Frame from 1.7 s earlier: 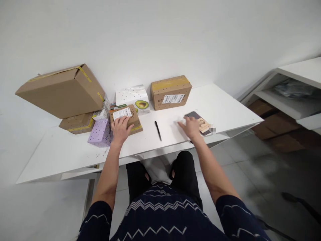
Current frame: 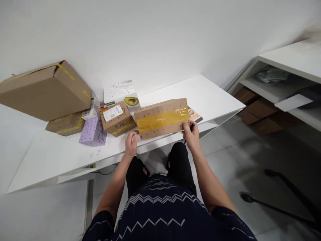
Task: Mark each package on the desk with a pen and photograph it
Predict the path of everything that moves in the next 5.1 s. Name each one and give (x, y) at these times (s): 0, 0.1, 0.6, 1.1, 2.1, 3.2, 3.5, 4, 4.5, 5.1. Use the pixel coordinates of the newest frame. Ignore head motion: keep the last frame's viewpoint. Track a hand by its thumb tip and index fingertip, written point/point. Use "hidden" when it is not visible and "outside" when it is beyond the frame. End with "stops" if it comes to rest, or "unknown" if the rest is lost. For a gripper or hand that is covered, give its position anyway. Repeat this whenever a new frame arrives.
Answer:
BOPP cardboard box with yellow tape: (162, 118) (160, 121) (154, 123) (156, 116) stops
black pen: hidden (188, 132) (182, 136) (182, 130) (187, 118) (186, 128) (186, 130) (189, 122) (186, 121) (192, 122)
left hand: (136, 135)/(138, 135) (131, 133)/(135, 134) (126, 133)/(129, 130) (135, 125)/(134, 122) (137, 124)/(137, 119) (142, 133)/(135, 123) (142, 134)/(138, 129) (139, 127)/(138, 124) (139, 128)/(137, 125) (139, 128)/(132, 122)

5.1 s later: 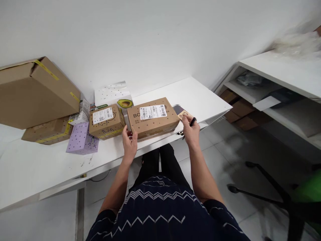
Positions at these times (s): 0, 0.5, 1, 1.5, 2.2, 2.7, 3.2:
black pen: (190, 126) (187, 121) (166, 112) (164, 114) (165, 114) (194, 109) hidden
left hand: (135, 133)/(127, 126) (151, 136)/(151, 131) (153, 134)/(153, 129) stops
right hand: (184, 117)/(183, 116) (202, 110)/(178, 115) (159, 112)/(158, 116) (157, 114)/(157, 120) (158, 114)/(158, 119) (188, 109)/(187, 113) (177, 117)/(176, 116)

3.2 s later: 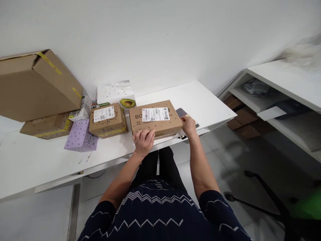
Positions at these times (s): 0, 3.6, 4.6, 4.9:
smartphone in patterned case: (186, 117) (167, 138) (193, 121) (193, 121)
right hand: (180, 120)/(179, 120) (178, 132)/(160, 130) (177, 122)/(178, 120) (179, 121)/(179, 120)

